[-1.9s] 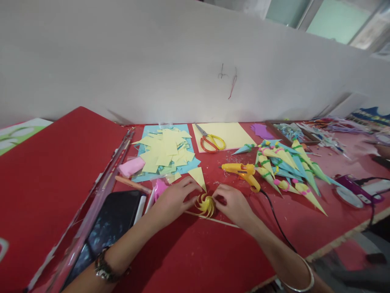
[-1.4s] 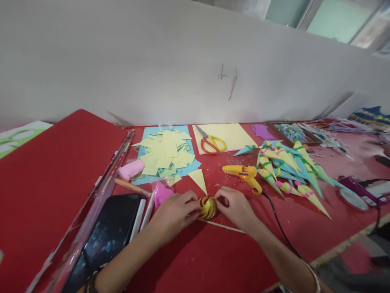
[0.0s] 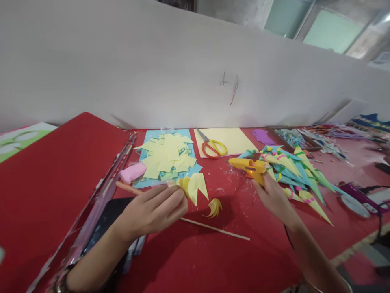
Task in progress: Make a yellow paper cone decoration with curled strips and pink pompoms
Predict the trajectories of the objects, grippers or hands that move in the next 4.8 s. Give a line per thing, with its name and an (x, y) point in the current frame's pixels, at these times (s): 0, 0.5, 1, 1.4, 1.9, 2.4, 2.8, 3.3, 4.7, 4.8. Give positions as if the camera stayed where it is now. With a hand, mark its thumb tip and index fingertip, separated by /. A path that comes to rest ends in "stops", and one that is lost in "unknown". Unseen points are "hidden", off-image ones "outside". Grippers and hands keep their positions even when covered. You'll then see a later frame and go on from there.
yellow hot glue gun: (251, 168) (237, 181) (234, 187) (234, 188) (234, 188) (234, 187) (234, 187) (234, 184) (234, 177) (234, 176)
right hand: (254, 180)/(253, 175) (226, 196)/(226, 189) (231, 200)/(229, 199) (233, 201)/(233, 201) (233, 202)/(233, 202) (234, 200)/(231, 200) (234, 201)/(231, 200) (235, 197)/(234, 199) (235, 190)/(239, 197) (233, 188)/(237, 194)

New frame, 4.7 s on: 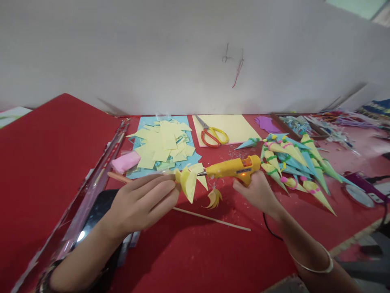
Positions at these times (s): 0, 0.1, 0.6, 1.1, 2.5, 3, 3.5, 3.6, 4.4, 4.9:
yellow hot glue gun: (235, 168) (235, 167) (236, 158) stops
bunch of curled yellow paper strips: (214, 198) (214, 198) (214, 198) (214, 198) (204, 184) (201, 183) (200, 185) (200, 185) (197, 184) (195, 183)
left hand: (172, 189)/(174, 199) (172, 189)/(174, 198) (173, 184)/(175, 192) (181, 186)/(177, 192) (179, 189)/(179, 195) (179, 188)/(177, 194) (179, 188)/(177, 194) (179, 188)/(177, 194) (179, 187)/(175, 193) (177, 185)/(173, 190)
right hand: (235, 181)/(239, 188) (234, 179)/(238, 185) (238, 167)/(237, 162) (238, 168)/(238, 163) (211, 183)/(219, 196) (213, 185)/(213, 192) (208, 183)/(212, 193) (208, 184)/(212, 193) (202, 188)/(209, 190) (202, 182)/(202, 183)

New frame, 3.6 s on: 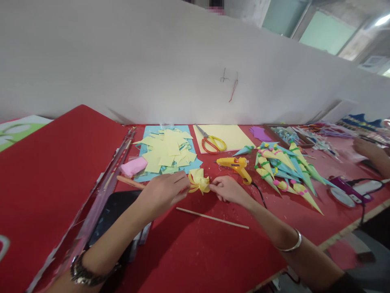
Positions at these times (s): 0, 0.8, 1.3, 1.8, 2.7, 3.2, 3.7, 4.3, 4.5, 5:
bunch of curled yellow paper strips: (194, 180) (192, 181) (190, 179) (187, 177) (189, 179) (191, 181) (198, 191) (198, 194) (198, 197) (198, 199)
bunch of curled yellow paper strips: (204, 185) (202, 184) (200, 184) (213, 173) (208, 193) (208, 196) (207, 194) (205, 198) stops
left hand: (185, 188)/(183, 194) (185, 187)/(182, 193) (184, 186)/(180, 191) (181, 182)/(177, 189) (181, 186)/(178, 190) (183, 188)/(180, 194) (189, 196)/(191, 199) (191, 197)/(193, 200) stops
right hand: (209, 186)/(214, 195) (204, 191)/(210, 193) (205, 185)/(204, 186) (219, 178)/(215, 180) (212, 199)/(207, 188) (211, 189)/(207, 190) (210, 188)/(209, 191) (208, 193)/(205, 194) (208, 194)/(205, 197) (210, 196)/(207, 201)

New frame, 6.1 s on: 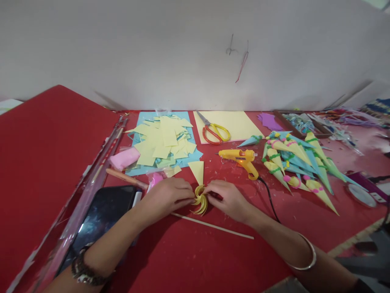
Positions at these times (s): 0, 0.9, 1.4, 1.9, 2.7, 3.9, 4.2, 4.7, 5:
bunch of curled yellow paper strips: (203, 203) (204, 204) (203, 201) (203, 202) (204, 192) stops
right hand: (206, 196)/(203, 199) (208, 195)/(202, 200) (206, 198)/(204, 205) (205, 201)/(202, 208) (209, 195)/(207, 198) (207, 197)/(202, 199) (206, 198)/(203, 202) (209, 197)/(202, 196) (209, 196)/(204, 198)

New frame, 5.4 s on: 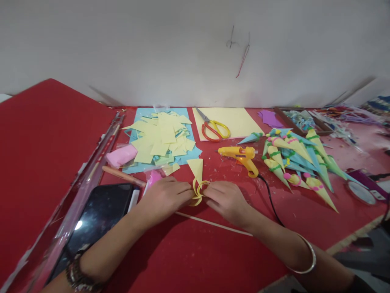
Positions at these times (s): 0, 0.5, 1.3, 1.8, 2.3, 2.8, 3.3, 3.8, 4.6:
right hand: (205, 197)/(204, 201) (206, 194)/(201, 197) (205, 196)/(199, 196) (204, 197)/(199, 202) (205, 196)/(201, 199) (205, 197)/(201, 201) (205, 198)/(201, 199) (208, 195)/(210, 196) (214, 191)/(221, 196)

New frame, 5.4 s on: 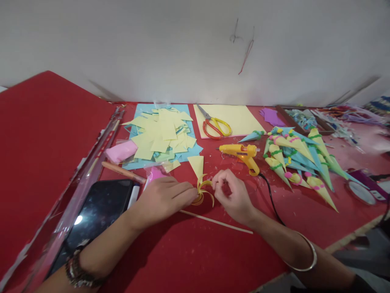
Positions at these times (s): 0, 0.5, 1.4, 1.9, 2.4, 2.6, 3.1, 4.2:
left hand: (191, 192)/(195, 196) (191, 193)/(194, 196) (191, 192)/(192, 197) (192, 191)/(190, 194) (191, 192)/(192, 193) (193, 191)/(194, 195) (194, 195)/(197, 198) (197, 197)/(197, 201)
right hand: (217, 188)/(221, 190) (214, 184)/(212, 194) (220, 175)/(216, 185) (224, 172)/(218, 185) (216, 183)/(212, 182) (208, 196)/(204, 193) (208, 197)/(203, 202) (207, 200)/(205, 200)

